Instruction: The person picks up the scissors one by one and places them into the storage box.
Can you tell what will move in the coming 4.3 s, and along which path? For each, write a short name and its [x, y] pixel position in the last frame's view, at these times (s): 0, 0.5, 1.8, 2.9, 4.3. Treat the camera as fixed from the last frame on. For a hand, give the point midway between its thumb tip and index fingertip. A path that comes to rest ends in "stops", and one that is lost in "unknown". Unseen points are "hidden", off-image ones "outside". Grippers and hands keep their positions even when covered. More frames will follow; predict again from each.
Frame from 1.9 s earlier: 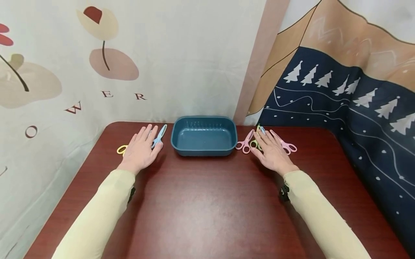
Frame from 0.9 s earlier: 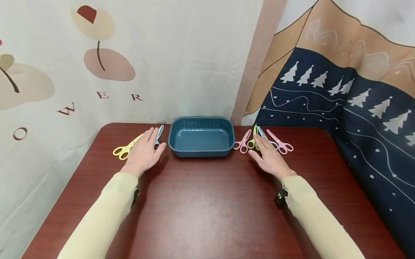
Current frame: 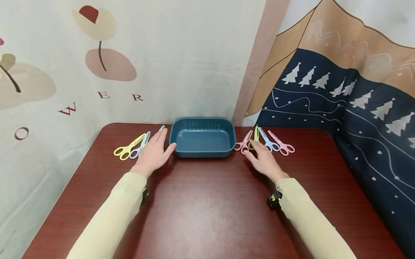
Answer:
left hand: [164, 136] [168, 136] [172, 139] [172, 139] unknown
right hand: [242, 146] [238, 148] [238, 148] [239, 155] [248, 150]

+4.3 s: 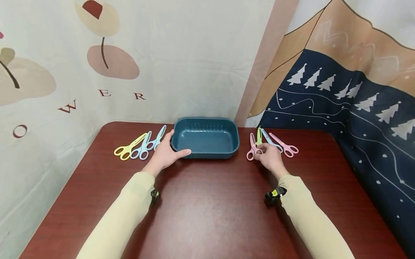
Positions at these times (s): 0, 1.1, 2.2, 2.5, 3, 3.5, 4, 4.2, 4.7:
pink scissors: [253, 147] [255, 144] [257, 140] [257, 137] [254, 134] [249, 133] [242, 133] [239, 133] [232, 131]
right hand: [251, 152] [257, 147] [260, 141] [260, 139] [258, 135] [252, 133] [247, 134] [244, 133] [236, 131]

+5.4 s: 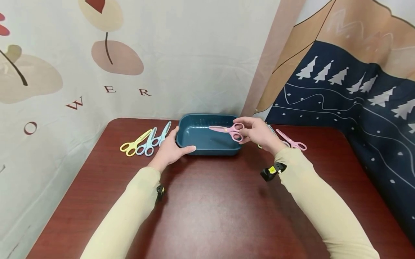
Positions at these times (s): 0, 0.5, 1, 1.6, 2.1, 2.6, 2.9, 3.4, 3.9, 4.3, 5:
pink scissors: [227, 130] [220, 132] [216, 134] [210, 138] [207, 142] [206, 143] [205, 143] [205, 147] stops
right hand: [230, 127] [223, 127] [218, 129] [210, 131] [207, 134] [205, 135] [206, 135] [205, 140] [209, 143] [214, 137] [233, 127]

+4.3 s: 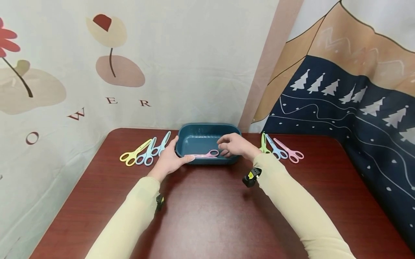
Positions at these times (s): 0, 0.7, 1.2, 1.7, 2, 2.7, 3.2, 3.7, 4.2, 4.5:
right hand: [212, 145] [231, 135] [244, 134] [254, 139] [257, 142] [261, 146] [257, 148] [255, 152] stops

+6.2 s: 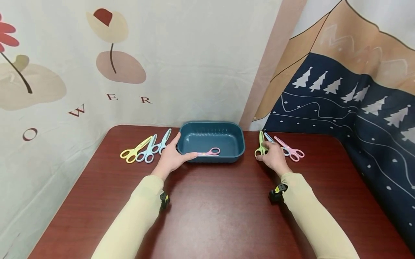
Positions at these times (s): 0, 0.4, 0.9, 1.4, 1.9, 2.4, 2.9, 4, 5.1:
green scissors: [261, 145] [260, 144] [259, 143] [261, 143] [264, 144] [265, 143] [266, 141] [264, 135] [255, 131]
right hand: [255, 150] [255, 149] [258, 146] [260, 146] [262, 147] [264, 146] [266, 144] [266, 138] [258, 133]

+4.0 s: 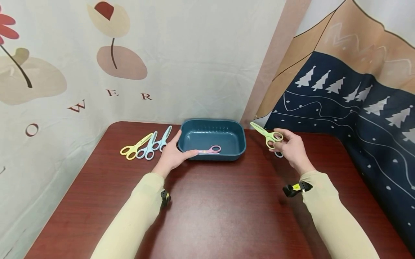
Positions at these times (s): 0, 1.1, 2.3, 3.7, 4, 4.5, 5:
green scissors: [266, 134] [257, 130] [247, 127] [237, 125] [235, 126] [231, 126] [227, 127]
right hand: [267, 137] [259, 132] [249, 128] [240, 123] [238, 123] [234, 122] [230, 123]

